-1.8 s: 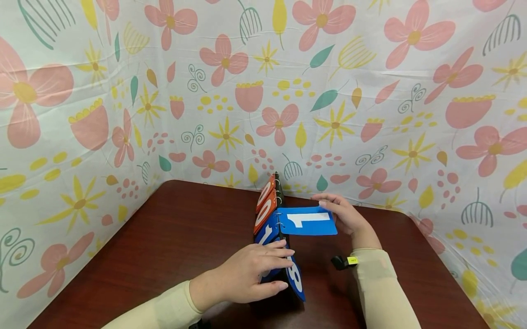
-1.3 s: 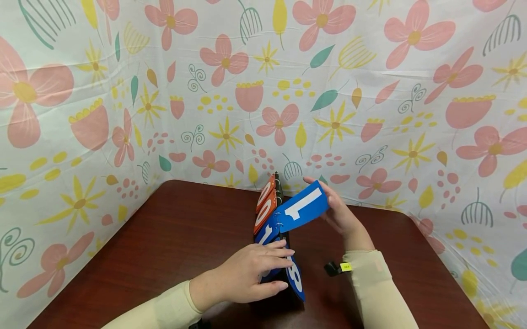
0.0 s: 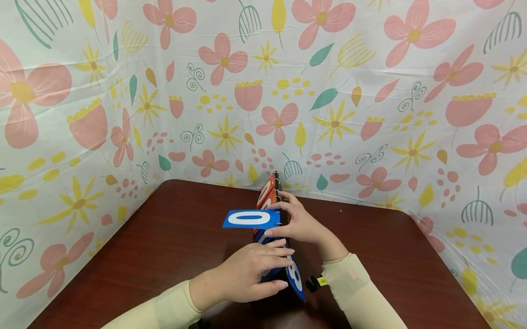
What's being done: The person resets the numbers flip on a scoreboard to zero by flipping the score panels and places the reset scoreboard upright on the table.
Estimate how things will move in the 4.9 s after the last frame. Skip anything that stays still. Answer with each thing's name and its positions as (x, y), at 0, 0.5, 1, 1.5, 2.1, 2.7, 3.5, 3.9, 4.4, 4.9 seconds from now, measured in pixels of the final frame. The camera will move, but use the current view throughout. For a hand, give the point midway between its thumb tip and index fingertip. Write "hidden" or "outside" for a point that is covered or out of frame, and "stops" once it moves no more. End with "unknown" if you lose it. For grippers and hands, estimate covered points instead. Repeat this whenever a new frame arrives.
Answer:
blue score card (1/0): (251, 218) (262, 232) stops
blue score card (8/7): (296, 277) (296, 277) (296, 277) (291, 267) (294, 262) (313, 244) (282, 221) (251, 237) (252, 265) (261, 269)
left hand: (298, 273) (298, 270) (288, 225) (288, 210) stops
right hand: (275, 220) (279, 212) (297, 219) (297, 267) (302, 267) (325, 243) (295, 215) (272, 245) (273, 268) (274, 273)

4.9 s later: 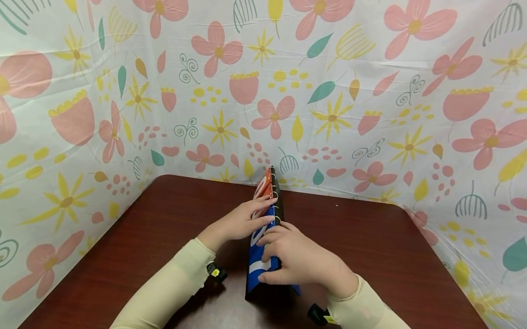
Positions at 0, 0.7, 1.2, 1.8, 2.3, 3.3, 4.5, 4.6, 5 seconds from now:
blue score card (7/6): (291, 271) (290, 268) (290, 266) (302, 249) (310, 242) (288, 223) (247, 251) (247, 252) (247, 256)
right hand: (271, 271) (294, 261) (294, 262) (306, 252) (322, 240) (299, 216) (278, 257) (279, 259) (283, 261)

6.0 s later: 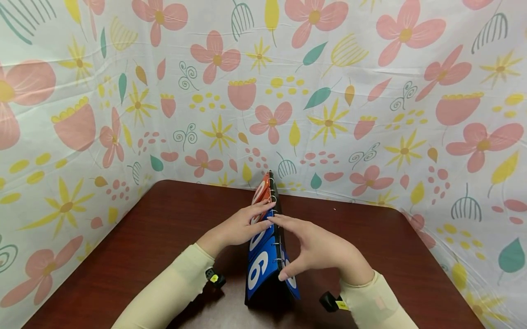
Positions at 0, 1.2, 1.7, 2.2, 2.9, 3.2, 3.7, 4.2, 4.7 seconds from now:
right hand: (282, 244) (287, 246) (293, 249) (292, 248) (290, 248) (290, 248) (289, 247) (290, 249) (289, 255)

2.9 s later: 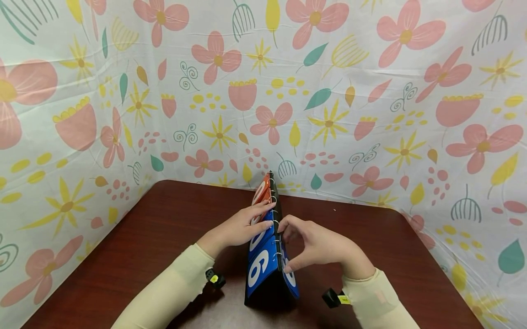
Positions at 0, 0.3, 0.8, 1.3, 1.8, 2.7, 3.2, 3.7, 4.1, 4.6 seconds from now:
blue score card (6/5): (290, 271) (290, 271) (290, 271) (290, 272) (289, 273) (290, 269) (289, 265) (291, 261) (291, 261) (298, 268)

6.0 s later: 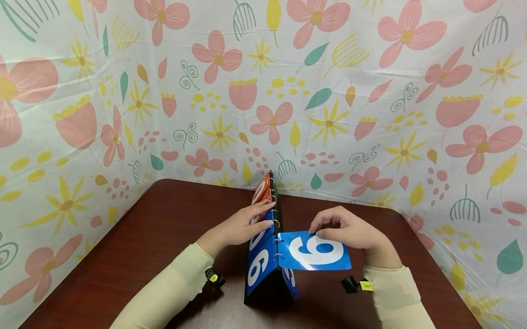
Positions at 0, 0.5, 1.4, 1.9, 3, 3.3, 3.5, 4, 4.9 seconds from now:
blue score card (6/5): (315, 251) (307, 237) (297, 228) (300, 226) (247, 252) (246, 259) (247, 264) (252, 271) (260, 267)
right hand: (322, 233) (331, 223) (300, 223) (303, 219) (273, 254) (270, 259) (270, 262) (268, 265) (281, 261)

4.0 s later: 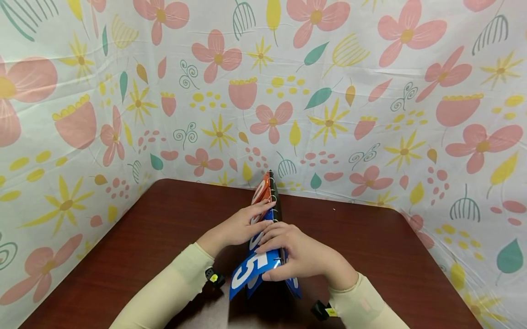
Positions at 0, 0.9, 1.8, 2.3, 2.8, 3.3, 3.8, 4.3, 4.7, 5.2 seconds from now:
blue score card (5/4): (294, 285) (294, 285) (294, 285) (294, 285) (290, 267) (288, 267) (290, 273) (293, 272) (293, 270) (295, 268)
right hand: (268, 265) (281, 261) (280, 253) (281, 253) (287, 254) (289, 256) (289, 255) (292, 250) (291, 250) (287, 247)

